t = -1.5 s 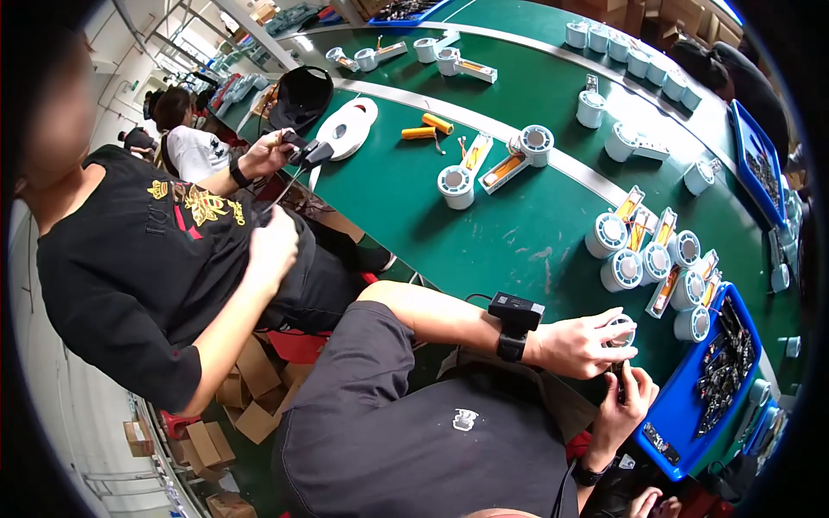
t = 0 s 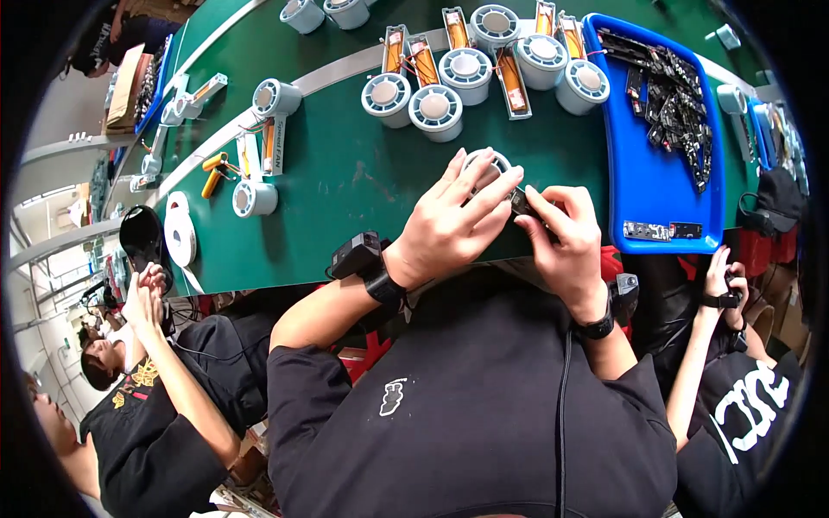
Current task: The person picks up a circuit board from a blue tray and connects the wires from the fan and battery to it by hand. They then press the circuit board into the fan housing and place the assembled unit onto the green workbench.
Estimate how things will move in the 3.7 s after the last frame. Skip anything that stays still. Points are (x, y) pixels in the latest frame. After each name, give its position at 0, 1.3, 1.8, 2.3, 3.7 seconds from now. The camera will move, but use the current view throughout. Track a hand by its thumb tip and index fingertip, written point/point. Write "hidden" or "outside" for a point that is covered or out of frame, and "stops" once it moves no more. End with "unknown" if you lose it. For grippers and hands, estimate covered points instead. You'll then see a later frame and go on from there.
light blue handheld fan with circuit board: (505, 190) (511, 192) (482, 179) (300, 12) (232, 75)
left hand: (498, 216)/(499, 202) (497, 215)/(501, 202) (459, 193)/(461, 195) (294, 34)/(298, 31) (261, 220)/(258, 215)
right hand: (524, 223)/(528, 193) (543, 217)/(527, 194) (581, 218)/(553, 187) (561, 211)/(544, 203) (535, 203)/(531, 188)

